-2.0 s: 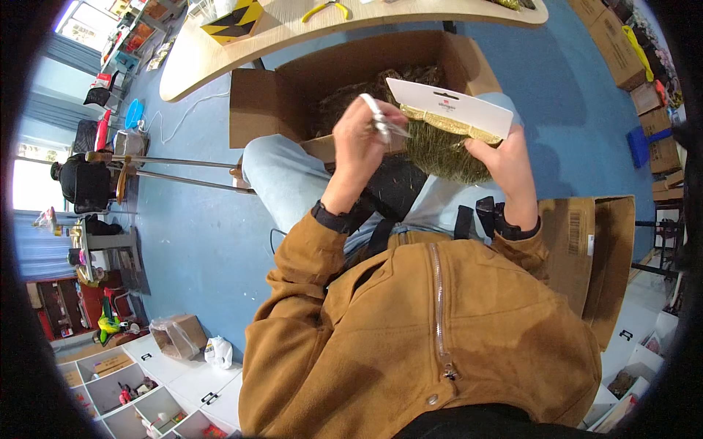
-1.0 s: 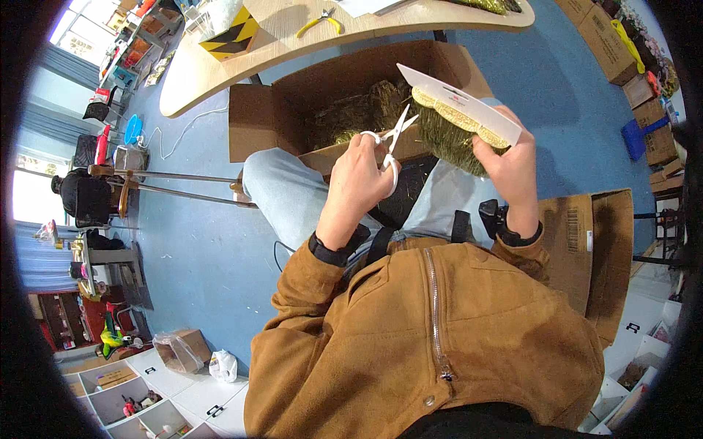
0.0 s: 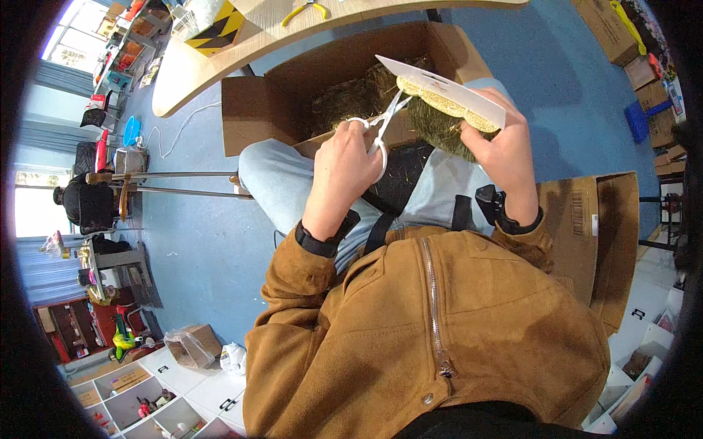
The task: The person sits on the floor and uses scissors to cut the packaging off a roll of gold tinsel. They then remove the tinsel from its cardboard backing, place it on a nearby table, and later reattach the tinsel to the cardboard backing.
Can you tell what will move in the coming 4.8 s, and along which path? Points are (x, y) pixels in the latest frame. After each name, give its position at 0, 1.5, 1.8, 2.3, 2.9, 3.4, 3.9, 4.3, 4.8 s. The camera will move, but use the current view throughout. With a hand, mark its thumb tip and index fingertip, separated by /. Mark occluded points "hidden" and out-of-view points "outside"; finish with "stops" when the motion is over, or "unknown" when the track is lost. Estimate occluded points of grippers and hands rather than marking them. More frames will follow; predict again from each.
white-handled scissors: (386, 119) (390, 129) (362, 127) (380, 120) (345, 122) (406, 134) (435, 140) stops
left hand: (377, 141)/(361, 139) (385, 144)/(379, 148) (371, 137)/(365, 144) (375, 142)/(361, 142) (357, 127)/(363, 141) (394, 162)/(379, 161) (419, 166)/(408, 154) (409, 161)/(402, 158) (416, 166)/(404, 157)
right hand: (466, 124)/(461, 97) (462, 128)/(454, 102) (463, 128)/(458, 105) (463, 129)/(456, 105) (463, 128)/(460, 104) (458, 115)/(469, 93) (451, 120)/(462, 104) (449, 124)/(460, 107) (450, 127)/(459, 106)

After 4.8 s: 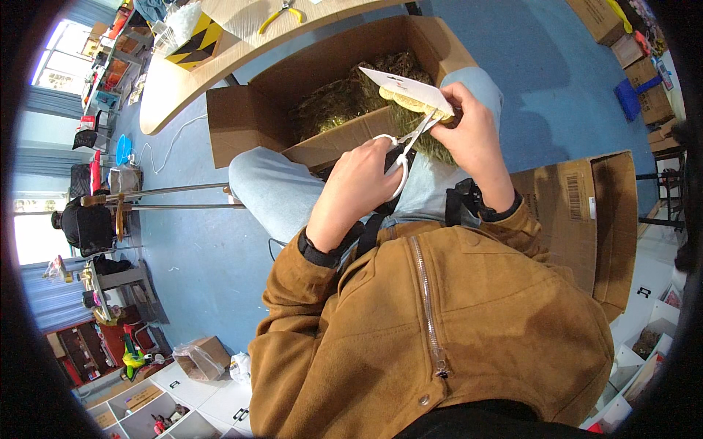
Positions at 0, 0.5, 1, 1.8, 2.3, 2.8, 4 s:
gold tinsel bundle with white header card: (413, 103) (410, 105) (422, 102) (417, 98) (416, 91) (432, 72) (390, 95)
white-handled scissors: (411, 138) (409, 147) (381, 127) (386, 113) (386, 113) (250, 91) (223, 52)
left hand: (398, 163)/(385, 155) (397, 163)/(386, 163) (388, 144)/(379, 146) (412, 111)/(412, 110) (418, 120)/(416, 125) (267, 103)/(260, 106) (380, 117)/(370, 94)
right hand: (430, 121)/(437, 99) (428, 117)/(437, 100) (432, 105)/(442, 88) (426, 106)/(434, 85) (434, 99)/(442, 79) (464, 73)/(468, 57) (443, 57)/(424, 64)

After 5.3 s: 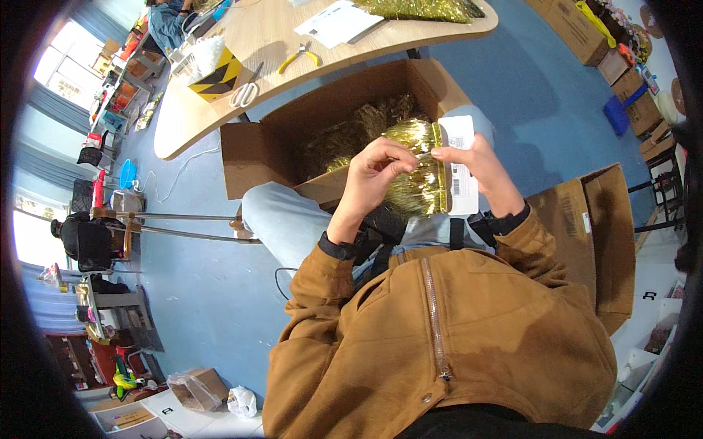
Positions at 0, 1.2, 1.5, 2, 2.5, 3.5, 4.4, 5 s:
gold tinsel bundle with white header card: (431, 167) (416, 184) (415, 155) (401, 173) (387, 150) (395, 143) stops
left hand: (412, 164)/(409, 158) (407, 193)/(402, 188) (421, 173)/(402, 160) (394, 172)/(388, 156) (385, 153)/(365, 144) (385, 170)/(384, 162) (394, 170)/(393, 175) (395, 187)/(394, 191)
right hand: (436, 153)/(434, 140) (428, 173)/(428, 157) (429, 135)/(416, 136) (406, 174)/(402, 143) (401, 191)/(408, 157) (415, 168)/(408, 150) (417, 174)/(407, 155) (416, 181)/(412, 161)

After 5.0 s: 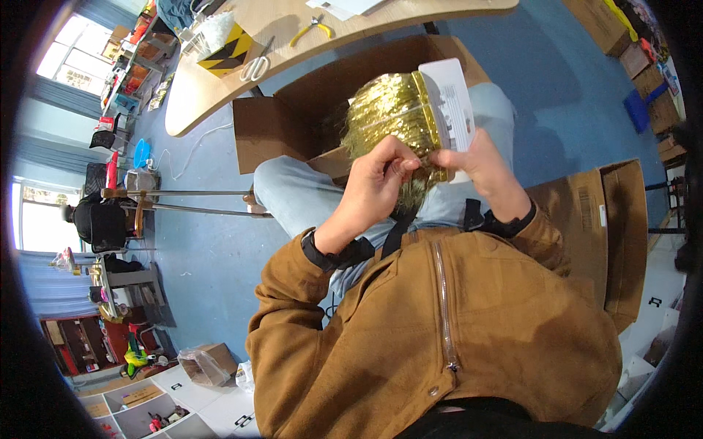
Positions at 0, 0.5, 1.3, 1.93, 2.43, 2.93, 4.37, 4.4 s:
gold tinsel bundle with white header card: (409, 119) (431, 106) (450, 95) (456, 88) (459, 89) (458, 90) (446, 86) (446, 85)
white-handled scissors: (258, 63) (258, 63) (263, 55) (439, 159) (437, 157) (438, 155) (439, 131) (439, 131)
left hand: (409, 161)/(408, 166) (362, 119)/(358, 115) (261, 63)/(250, 62) (444, 175)/(435, 181) (444, 174)/(433, 181) (446, 167)/(437, 185) (456, 139)/(460, 163) (456, 139)/(460, 163)
right hand: (432, 156)/(428, 136) (442, 133)/(443, 111) (464, 111)/(462, 100) (467, 110)/(469, 93) (464, 111)/(467, 93) (461, 113)/(464, 96) (455, 121)/(457, 113) (455, 121)/(457, 113)

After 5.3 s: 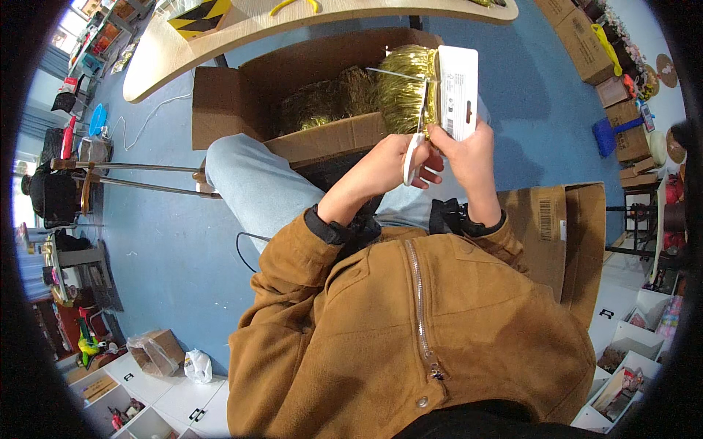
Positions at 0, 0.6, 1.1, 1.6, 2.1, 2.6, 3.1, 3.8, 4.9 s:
gold tinsel bundle with white header card: (428, 90) (428, 91) (426, 94) (426, 98) (443, 91) (430, 73) (410, 75) (411, 98) (412, 143)
white-handled scissors: (418, 134) (418, 135) (417, 137) (414, 137) (306, 86) (237, 13) stops
left hand: (429, 143)/(437, 161) (431, 138)/(440, 159) (429, 141)/(438, 163) (427, 139)/(438, 158) (304, 98)/(291, 102) outside (382, 59)/(380, 43) (379, 84)/(379, 65) (397, 146)/(390, 110)
right hand: (433, 125)/(439, 114) (434, 125)/(442, 115) (436, 127)/(445, 116) (435, 130)/(446, 120) (458, 107)/(470, 96) (454, 93)/(460, 77) (444, 73)/(439, 42) (424, 88)/(426, 65) (410, 144)/(421, 109)

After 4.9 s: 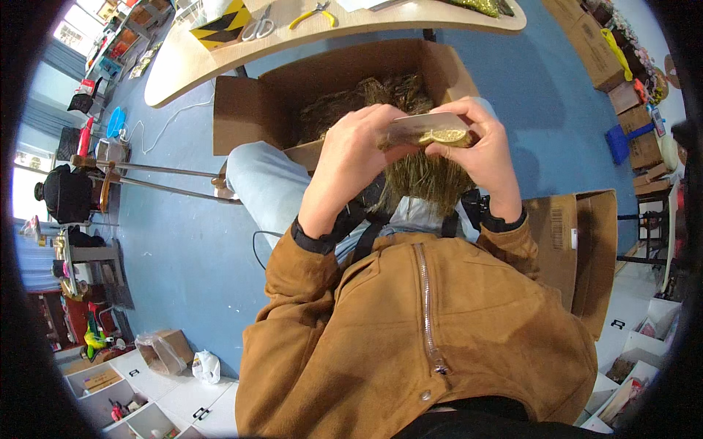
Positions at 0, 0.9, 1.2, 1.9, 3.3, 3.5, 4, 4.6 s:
gold tinsel bundle with white header card: (426, 151) (425, 159) (423, 153) (440, 100) (554, 77) (515, 73) (535, 69) (600, 105)
left hand: (412, 154)/(405, 121) (417, 166)/(409, 140) (416, 162)/(409, 137) (422, 102)/(408, 66) (223, 132)/(229, 124) (395, 88)/(395, 76) (431, 120)/(426, 105) (263, 138)/(276, 142)
right hand: (424, 152)/(434, 119) (434, 161)/(431, 138) (428, 159)/(430, 114) (467, 105)/(459, 79) (601, 79)/(590, 70) (561, 53)/(548, 43) (577, 64)/(567, 57) (641, 134)/(627, 121)

